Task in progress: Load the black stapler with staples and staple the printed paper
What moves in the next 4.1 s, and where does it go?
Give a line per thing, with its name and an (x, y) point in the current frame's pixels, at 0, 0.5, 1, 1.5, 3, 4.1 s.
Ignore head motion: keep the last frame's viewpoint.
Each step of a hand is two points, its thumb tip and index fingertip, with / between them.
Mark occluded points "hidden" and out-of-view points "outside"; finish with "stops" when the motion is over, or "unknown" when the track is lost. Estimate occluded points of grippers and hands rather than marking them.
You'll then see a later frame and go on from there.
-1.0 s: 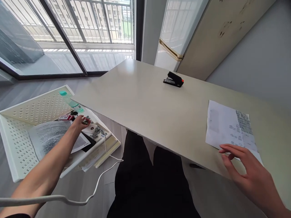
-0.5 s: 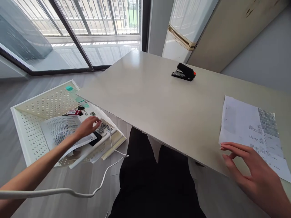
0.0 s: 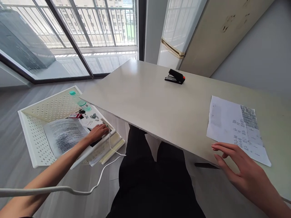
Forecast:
short staple strip: hidden (95, 119) (140, 112) stops
left hand: (108, 132)/(108, 133) (96, 121)/(98, 125) (136, 115)/(128, 119) (96, 137)/(96, 138) (105, 135)/(105, 136) (107, 134)/(108, 134)
right hand: (216, 159)/(211, 149) (213, 158)/(207, 149) (209, 153)/(203, 145) (225, 146)/(222, 142) (222, 150)/(219, 145) (218, 150)/(215, 145)

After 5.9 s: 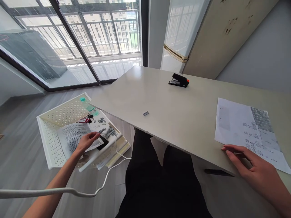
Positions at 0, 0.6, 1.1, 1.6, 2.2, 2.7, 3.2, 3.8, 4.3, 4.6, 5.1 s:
printed paper: (247, 131) (247, 131) (247, 131) (247, 131) (247, 131) (247, 131) (247, 131) (247, 131) (247, 131) (247, 131) (198, 122)
short staple strip: (146, 113) (146, 113) (146, 113) (145, 113) (157, 109) (159, 109) (166, 100) (173, 92) stops
long staple strip: (102, 131) (126, 110) (147, 112) (146, 115) (156, 110) hidden hidden (178, 93) stops
thin staple strip: (101, 131) (125, 111) (145, 112) (142, 114) (155, 108) hidden hidden (173, 93) stops
left hand: (101, 133)/(99, 135) (124, 113)/(124, 115) (147, 109)/(146, 109) (146, 114)/(142, 106) (164, 106)/(162, 97) (176, 103)/(172, 101) (192, 91)/(185, 91) (177, 73)/(173, 83) (191, 94)/(184, 94) (192, 102)/(185, 96) (192, 92)/(184, 93)
right hand: (226, 154)/(224, 148) (228, 153)/(224, 148) (240, 151)/(236, 147) (253, 130)/(250, 127) (245, 122)/(243, 121) (241, 122)/(240, 122) (227, 123)/(224, 125) (247, 98)/(241, 102) (254, 96)/(248, 100) (253, 97)/(247, 101) (243, 99)/(238, 100)

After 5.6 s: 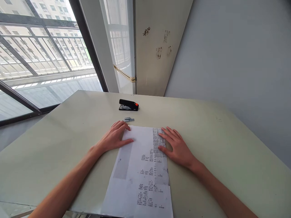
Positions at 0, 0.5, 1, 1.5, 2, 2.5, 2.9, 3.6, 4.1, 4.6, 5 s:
black stapler: (129, 105) (129, 105) (129, 105) (129, 106) (164, 139) (172, 145) (176, 145) (174, 144) (173, 145) stops
printed paper: (141, 168) (142, 165) (141, 161) stops
long staple strip: (131, 120) (131, 120) (131, 120) (131, 120) (131, 120) (131, 120) (131, 120) (131, 120) (131, 120) (134, 120) (142, 118)
left hand: (133, 141)/(130, 132) (132, 139)/(132, 132) (124, 118)/(123, 118) (135, 102)/(131, 100) (178, 135)/(173, 130) (181, 148)/(177, 133) (174, 147)/(171, 138) (174, 144)/(172, 142) (166, 145)/(164, 141) (141, 120)/(140, 117) (152, 118)/(152, 120)
right hand: (160, 147)/(158, 134) (173, 141)/(169, 133) (180, 137)/(176, 134) (182, 134)/(177, 133) (195, 122)/(189, 125) (192, 123)/(187, 125) (193, 125)/(188, 127) (188, 134)/(183, 137) stops

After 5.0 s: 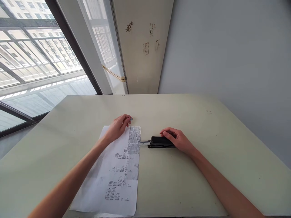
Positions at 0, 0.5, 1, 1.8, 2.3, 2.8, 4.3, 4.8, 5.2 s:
black stapler: (161, 142) (162, 142) (162, 142) (162, 143) (162, 143) (162, 147) (159, 153) (162, 144) (162, 144)
long staple strip: (130, 119) (137, 130) (141, 143) (143, 142) (144, 144) (146, 155) hidden hidden hidden
left hand: (130, 119)/(132, 121) (137, 131)/(141, 129) (143, 144)/(144, 142) (145, 144)/(145, 141) (146, 145)/(145, 142) (143, 163)/(146, 155) (150, 164)/(147, 155) (147, 154)/(145, 151) (140, 139)/(138, 144)
right hand: (163, 132)/(161, 136) (163, 132)/(161, 136) (164, 133)/(161, 136) (164, 132)/(161, 137) (164, 133)/(161, 137) (164, 131)/(161, 136) (159, 160)/(155, 149) (161, 150)/(161, 143) (162, 149)/(162, 141)

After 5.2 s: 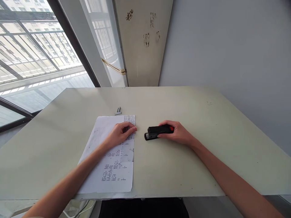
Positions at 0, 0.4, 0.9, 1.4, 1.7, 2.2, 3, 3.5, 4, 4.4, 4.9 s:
black stapler: (159, 132) (158, 132) (158, 132) (159, 133) (159, 133) (158, 132) (158, 132) (158, 133) (157, 132) (158, 132) (156, 137)
left hand: (136, 127)/(135, 132) (132, 122)/(131, 124) (133, 125)/(133, 127) (135, 128)/(135, 130) (142, 137)/(143, 134) (147, 139)/(145, 133) (143, 138)/(142, 137) (143, 138)/(142, 138) (141, 140)/(139, 136) (136, 141)/(137, 137) (144, 148)/(140, 143)
right hand: (158, 136)/(158, 130) (162, 126)/(158, 128) (161, 125)/(159, 129) (167, 116)/(162, 118) (165, 118)/(161, 119) (164, 119)/(160, 121) (157, 136)/(158, 131) (157, 137)/(158, 131) (157, 136)/(158, 131) (159, 130)/(158, 130) (161, 124)/(154, 129)

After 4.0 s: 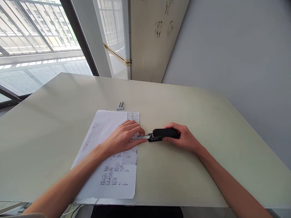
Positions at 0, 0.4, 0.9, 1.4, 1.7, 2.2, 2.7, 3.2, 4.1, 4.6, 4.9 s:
black stapler: (164, 134) (165, 134) (163, 140) (158, 144) (158, 145) (158, 146) (157, 147) (160, 141) (165, 137) (166, 137) (164, 140)
printed paper: (112, 150) (112, 150) (112, 150) (112, 150) (112, 150) (112, 150) (112, 150) (114, 153) (125, 161) (129, 161) (128, 162)
left hand: (146, 141)/(144, 137) (140, 142)/(141, 138) (149, 151)/(143, 143) (152, 154)/(144, 144) (151, 153)/(143, 144) (151, 152)/(143, 145) (146, 147)/(141, 140) (136, 122)/(134, 117) (137, 114)/(135, 113) (142, 129)/(143, 127) (143, 171)/(152, 152)
right hand: (163, 138)/(164, 132) (167, 133)/(164, 131) (171, 126)/(161, 130) (167, 130)/(155, 133) (166, 131)/(154, 133) (166, 132)/(155, 134) (158, 152)/(156, 142) (159, 147)/(160, 139) (163, 142)/(163, 134) (172, 128)/(166, 127) (166, 125)/(158, 122)

